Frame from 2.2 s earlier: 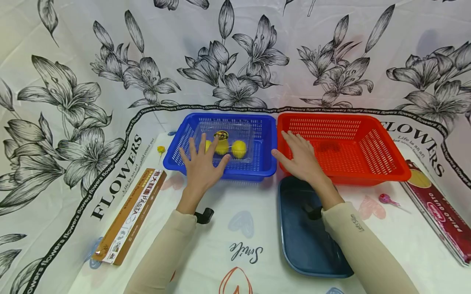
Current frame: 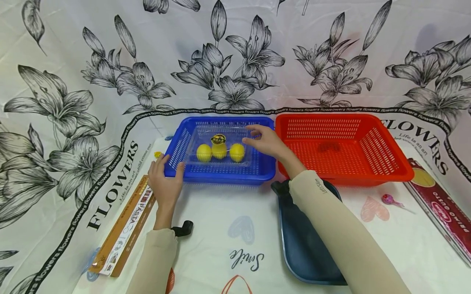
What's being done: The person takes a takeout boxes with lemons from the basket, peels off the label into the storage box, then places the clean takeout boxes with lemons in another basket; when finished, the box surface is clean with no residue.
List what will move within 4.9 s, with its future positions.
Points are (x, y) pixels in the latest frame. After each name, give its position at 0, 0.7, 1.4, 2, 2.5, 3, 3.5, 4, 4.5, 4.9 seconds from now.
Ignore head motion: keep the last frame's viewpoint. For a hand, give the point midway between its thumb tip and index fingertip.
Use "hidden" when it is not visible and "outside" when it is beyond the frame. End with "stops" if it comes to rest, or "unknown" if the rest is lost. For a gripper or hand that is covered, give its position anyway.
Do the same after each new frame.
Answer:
clear plastic takeout box with lemons: (221, 145) (221, 145) (221, 145) (215, 146) (214, 145) (214, 144) (216, 140) (219, 137) (227, 135) (232, 142)
round black and yellow sticker label: (219, 139) (219, 139) (219, 139) (213, 140) (212, 140) (212, 139) (214, 134) (217, 130) (226, 127) (233, 134)
right hand: (239, 133) (236, 134) (234, 134) (232, 136) (230, 137) (230, 134) (234, 129) (240, 125) (254, 123) (263, 130)

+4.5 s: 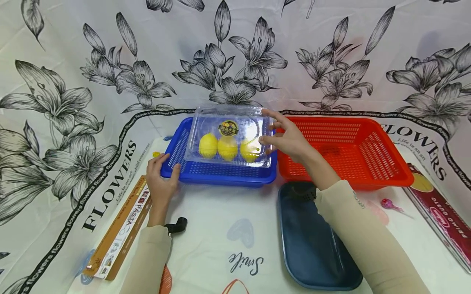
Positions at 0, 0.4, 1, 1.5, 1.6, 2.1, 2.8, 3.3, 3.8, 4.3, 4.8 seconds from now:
clear plastic takeout box with lemons: (229, 136) (235, 143) (234, 177) (230, 205) (230, 209) (231, 220) stops
round black and yellow sticker label: (228, 128) (235, 135) (233, 170) (227, 200) (226, 206) (227, 216) stops
left hand: (167, 159) (167, 160) (168, 159) (167, 159) (167, 159) (168, 158) (167, 158) (168, 158) (168, 152) (203, 176) (212, 209)
right hand: (256, 125) (266, 132) (269, 164) (262, 192) (261, 197) (258, 209) (255, 214) (254, 213) (263, 197) (258, 184) (244, 192)

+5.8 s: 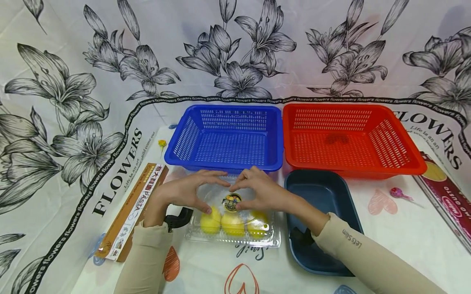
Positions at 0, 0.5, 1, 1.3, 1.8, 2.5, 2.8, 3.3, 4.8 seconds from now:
round black and yellow sticker label: (233, 203) (232, 203) (232, 203) (234, 202) (257, 185) (294, 180) (298, 186) (303, 195) (303, 197)
right hand: (227, 202) (227, 203) (228, 202) (228, 197) (256, 179) (294, 174) (299, 180) (301, 189) (302, 189)

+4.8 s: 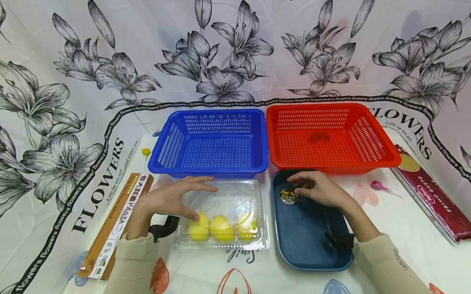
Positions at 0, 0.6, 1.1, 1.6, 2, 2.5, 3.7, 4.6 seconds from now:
clear plastic takeout box with lemons: (222, 214) (222, 214) (222, 214) (222, 214) (222, 214) (222, 215) (219, 216) (238, 188)
left hand: (202, 207) (202, 206) (198, 202) (192, 201) (190, 200) (190, 197) (182, 197) (197, 167)
right hand: (288, 188) (320, 166) (365, 144) (374, 145) (377, 146) stops

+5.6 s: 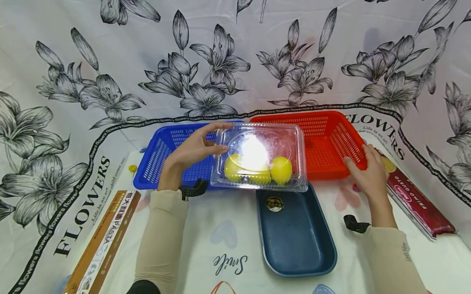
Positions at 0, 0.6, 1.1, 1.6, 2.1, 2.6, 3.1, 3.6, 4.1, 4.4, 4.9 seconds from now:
clear plastic takeout box with lemons: (260, 157) (276, 136) (287, 134) (297, 130) (304, 131) (304, 134) (304, 136) (308, 138) stops
left hand: (225, 137) (243, 118) (255, 115) (266, 113) (277, 116) (277, 119) (280, 122) (283, 126) (283, 127) (283, 125) (283, 122)

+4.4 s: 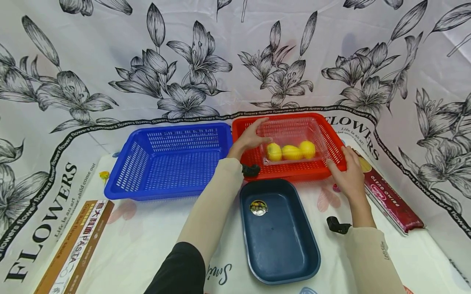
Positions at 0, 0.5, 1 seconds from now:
left hand: (266, 127) (266, 124) (262, 119)

